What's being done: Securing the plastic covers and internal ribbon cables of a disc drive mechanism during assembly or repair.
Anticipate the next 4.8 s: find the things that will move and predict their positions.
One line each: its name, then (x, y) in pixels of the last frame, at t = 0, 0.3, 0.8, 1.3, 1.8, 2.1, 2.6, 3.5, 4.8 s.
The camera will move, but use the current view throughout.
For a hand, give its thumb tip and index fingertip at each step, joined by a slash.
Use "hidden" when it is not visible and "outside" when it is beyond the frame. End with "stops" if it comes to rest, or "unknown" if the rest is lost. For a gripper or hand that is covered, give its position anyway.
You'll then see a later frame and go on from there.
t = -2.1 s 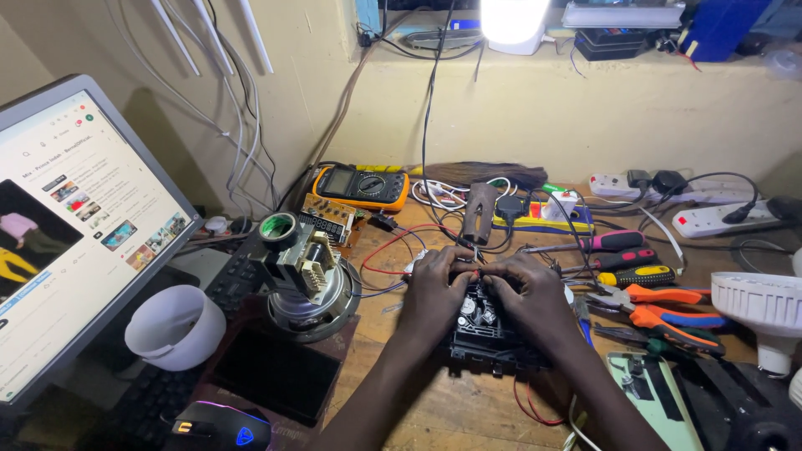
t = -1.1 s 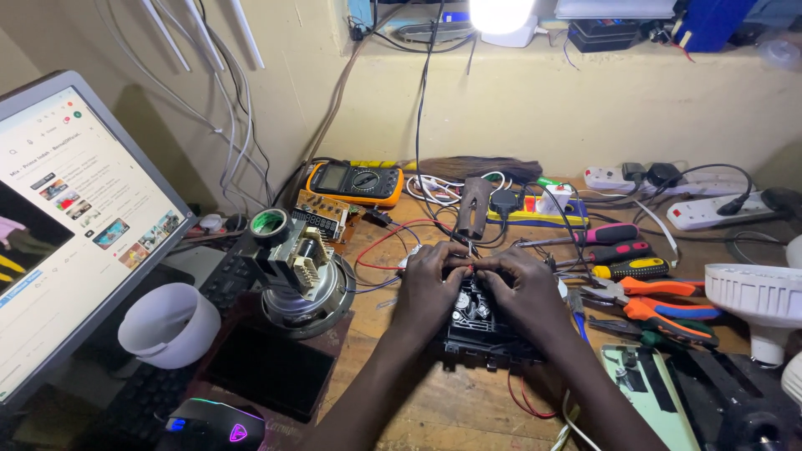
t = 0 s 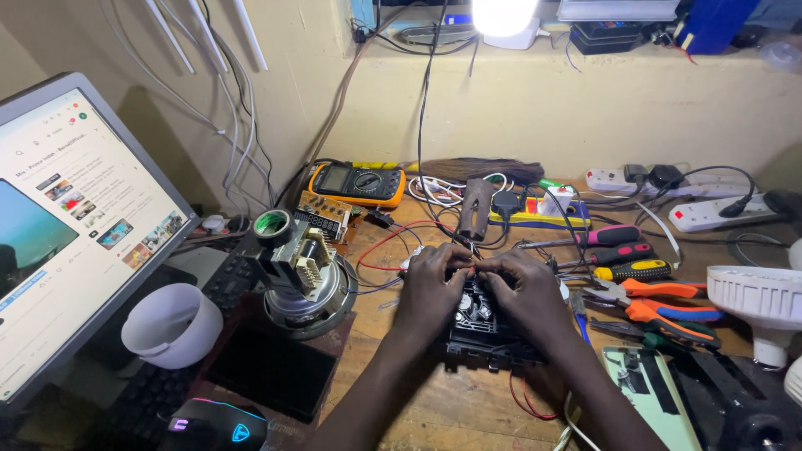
left hand: (470, 274)/(468, 257) (471, 274)/(468, 256) (474, 274)/(474, 246) (475, 275)/(478, 243) (476, 272)/(475, 239) (478, 273)/(477, 239) (477, 272)/(475, 238) (477, 274)/(475, 240) (476, 275)/(476, 244)

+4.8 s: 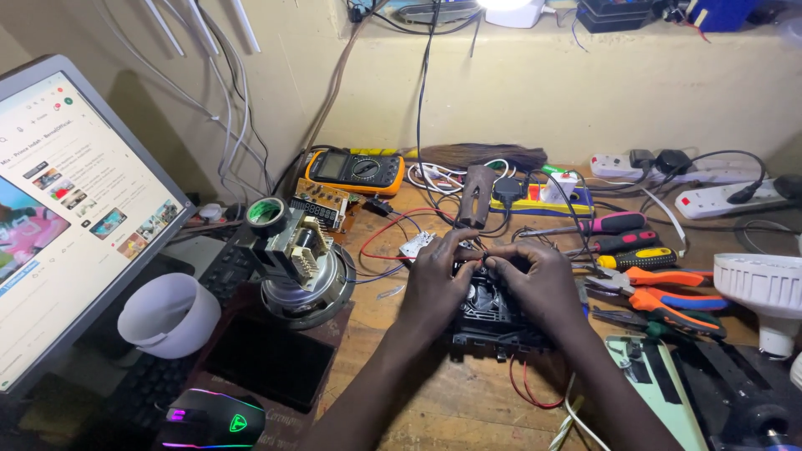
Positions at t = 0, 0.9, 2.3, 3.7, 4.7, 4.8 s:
red test lead: (477, 258) (476, 257) (475, 259) (475, 258) (478, 249) (469, 241)
left hand: (476, 265)/(477, 234) (476, 262)/(474, 228) (475, 261)/(476, 238) (478, 259)/(470, 233) (477, 249)/(474, 223) (467, 244)/(464, 220)

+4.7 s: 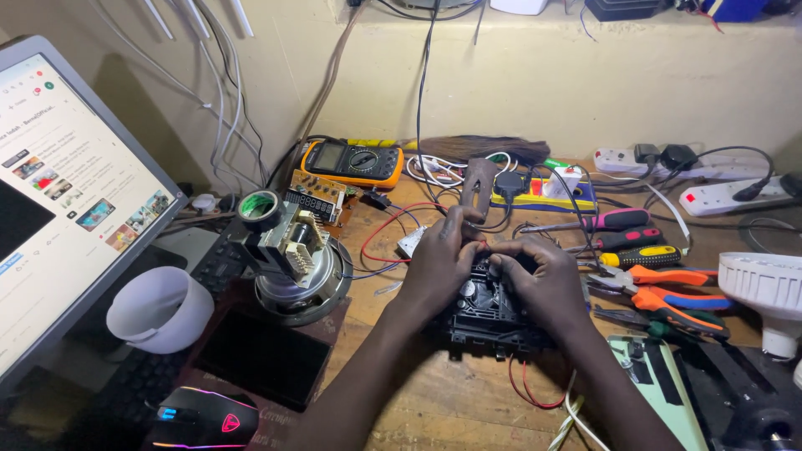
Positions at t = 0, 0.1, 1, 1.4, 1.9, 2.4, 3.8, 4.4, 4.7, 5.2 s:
red test lead: (479, 247) (470, 238) (432, 232) (442, 227) (444, 229) (444, 228) (446, 229) (445, 227) (445, 229) (435, 231)
black test lead: (489, 252) (495, 246) (464, 225) (460, 223) (458, 228) stops
left hand: (477, 246)/(476, 220) (467, 241)/(464, 217) (431, 239)/(433, 223) (440, 229)/(432, 213) (440, 232)/(430, 219) (437, 232)/(430, 221) (441, 233)/(429, 224) (441, 230)/(427, 222) (440, 230)/(428, 223) (433, 232)/(416, 220)
right hand: (497, 256)/(491, 245) (503, 250)/(499, 236) (473, 229)/(463, 212) (469, 232)/(471, 216) (464, 231)/(478, 220) stops

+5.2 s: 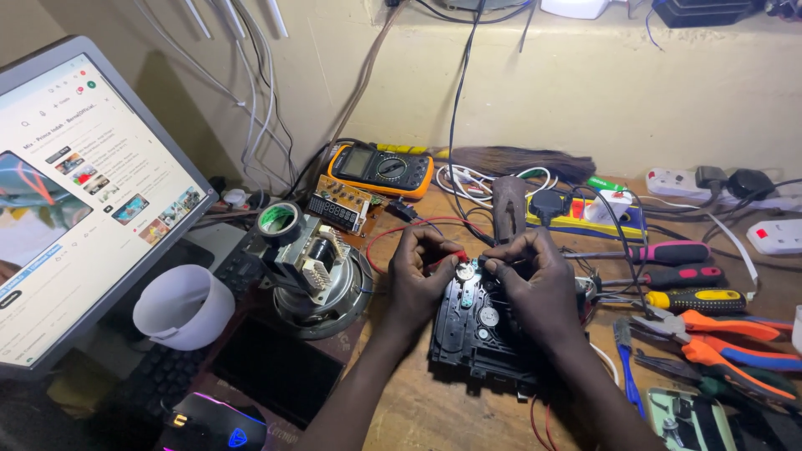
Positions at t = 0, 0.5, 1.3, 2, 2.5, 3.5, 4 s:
red test lead: (460, 256) (469, 262) (471, 265) (472, 268) (467, 258) (463, 255) (447, 257)
black test lead: (484, 257) (482, 257) (481, 258) (481, 259) (485, 259) (491, 251) (506, 248)
left hand: (458, 257)/(441, 243) (465, 265)/(449, 249) (466, 267)/(451, 255) (466, 271)/(457, 264) (462, 261)/(445, 246) (460, 257)/(443, 242) (436, 262)/(453, 260)
right hand: (491, 261)/(509, 256) (488, 259)/(507, 254) (486, 261)/(503, 256) (488, 265)/(502, 260) (492, 263)/(510, 254) (498, 255)/(520, 247) (524, 250)/(512, 240)

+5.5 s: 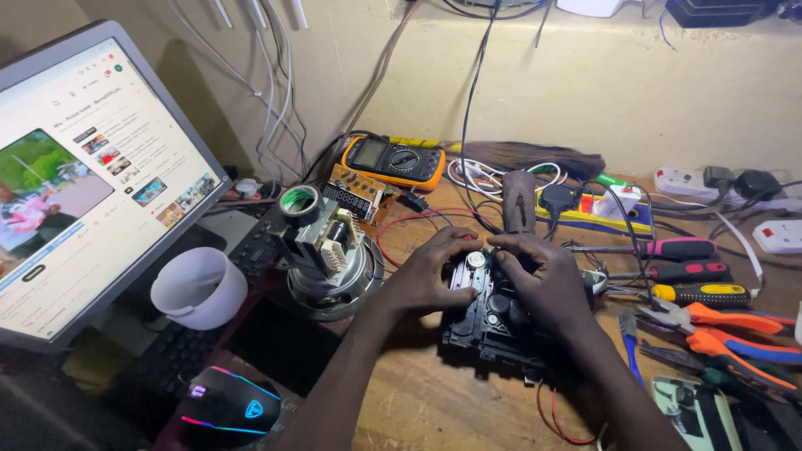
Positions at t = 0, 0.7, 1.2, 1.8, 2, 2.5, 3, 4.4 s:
red test lead: (471, 242) (466, 278) (463, 289) stops
black test lead: (493, 242) (485, 278) (486, 281) (486, 280) (485, 275) (484, 276) (486, 275) (493, 251)
left hand: (475, 299)/(480, 247) (471, 287)/(471, 251) (466, 295)/(470, 259) (463, 295)/(469, 264) (466, 296)/(469, 266) (466, 296)/(467, 271) stops
right hand: (502, 250)/(488, 235) (490, 288)/(480, 271) (490, 293)/(494, 265) (490, 294)/(497, 268) (492, 285)/(502, 262) (489, 286)/(502, 265) (489, 286)/(504, 265) (497, 255)/(522, 244)

